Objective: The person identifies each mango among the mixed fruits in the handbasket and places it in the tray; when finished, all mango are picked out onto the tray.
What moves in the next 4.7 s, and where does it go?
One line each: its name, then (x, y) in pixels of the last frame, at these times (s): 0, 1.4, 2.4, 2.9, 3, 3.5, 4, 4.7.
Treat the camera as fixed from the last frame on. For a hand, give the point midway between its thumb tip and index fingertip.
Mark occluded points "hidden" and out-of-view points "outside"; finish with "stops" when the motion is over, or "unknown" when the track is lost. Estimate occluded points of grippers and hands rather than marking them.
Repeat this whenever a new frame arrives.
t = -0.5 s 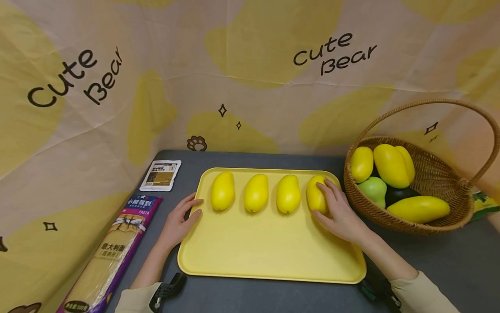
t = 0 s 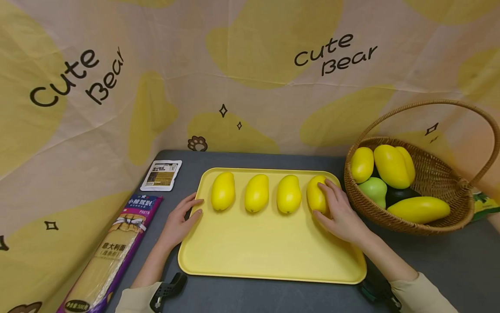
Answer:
yellow mango: (419, 210) (419, 210) (419, 210) (417, 210) (416, 210) (404, 200) (390, 180) (329, 188)
right hand: (314, 199) (375, 181) (412, 198) unknown

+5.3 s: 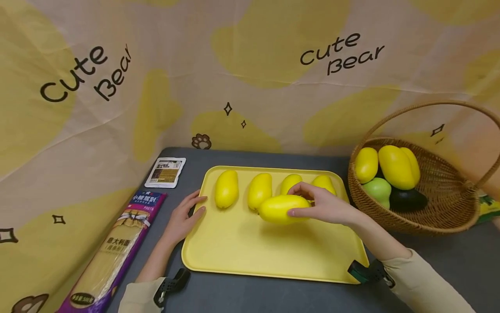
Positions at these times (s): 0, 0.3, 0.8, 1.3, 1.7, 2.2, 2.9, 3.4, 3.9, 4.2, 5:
yellow mango: (284, 209) (264, 216) (238, 229) (224, 237) (220, 240) (218, 242) (215, 244) stops
right hand: (286, 206) (263, 210) (237, 218) (221, 220) (214, 222) (213, 222) (212, 226) (212, 226) (221, 221) (234, 224) (297, 209)

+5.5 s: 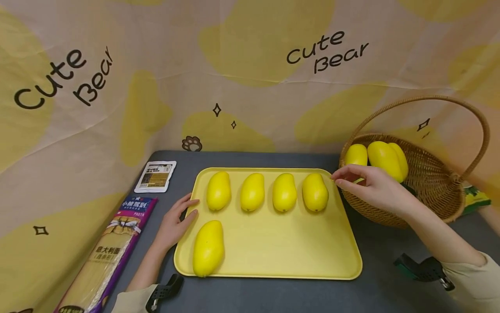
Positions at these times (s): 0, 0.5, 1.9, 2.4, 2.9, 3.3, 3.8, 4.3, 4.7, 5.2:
yellow mango: (384, 161) (384, 161) (392, 163) (392, 165) (366, 173) (320, 197) (282, 222) (262, 234) (256, 237) (250, 245)
right hand: (333, 182) (360, 157) (391, 153) (387, 159) (365, 171) (316, 196) (277, 223) (255, 236) (245, 246) (244, 252)

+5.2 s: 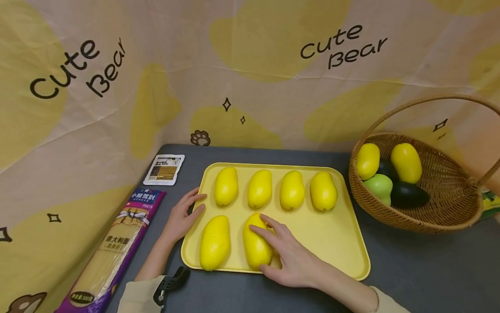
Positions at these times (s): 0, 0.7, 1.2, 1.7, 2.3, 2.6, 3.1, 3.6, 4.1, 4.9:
yellow mango: (368, 161) (368, 161) (368, 161) (368, 161) (368, 161) (368, 161) (368, 161) (368, 161) (372, 160) (382, 156)
right hand: (252, 248) (249, 247) (251, 245) (267, 241) (304, 221) (333, 197) (374, 152) (374, 153) (365, 157) (372, 153)

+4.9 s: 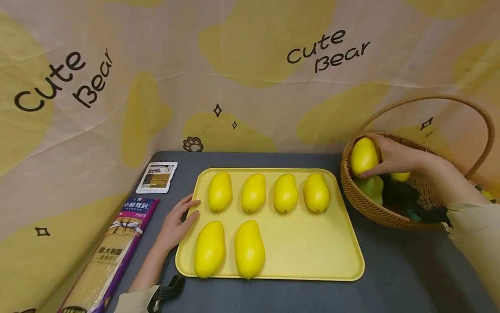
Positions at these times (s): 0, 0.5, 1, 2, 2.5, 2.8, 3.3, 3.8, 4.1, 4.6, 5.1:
yellow mango: (364, 157) (374, 163) (371, 173) (317, 219) (302, 234) (295, 243) (289, 249) (289, 250) stops
right hand: (361, 154) (373, 158) (369, 171) (315, 217) (298, 233) (291, 241) (283, 246) stops

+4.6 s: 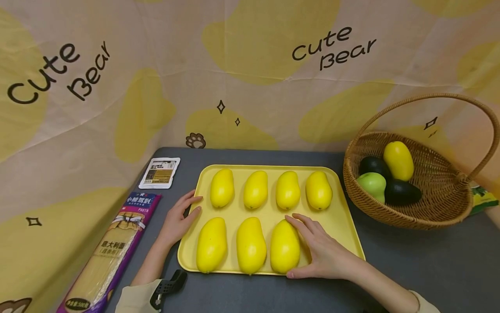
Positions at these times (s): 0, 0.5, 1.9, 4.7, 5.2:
right hand: (283, 245) (283, 244) (293, 238) unknown

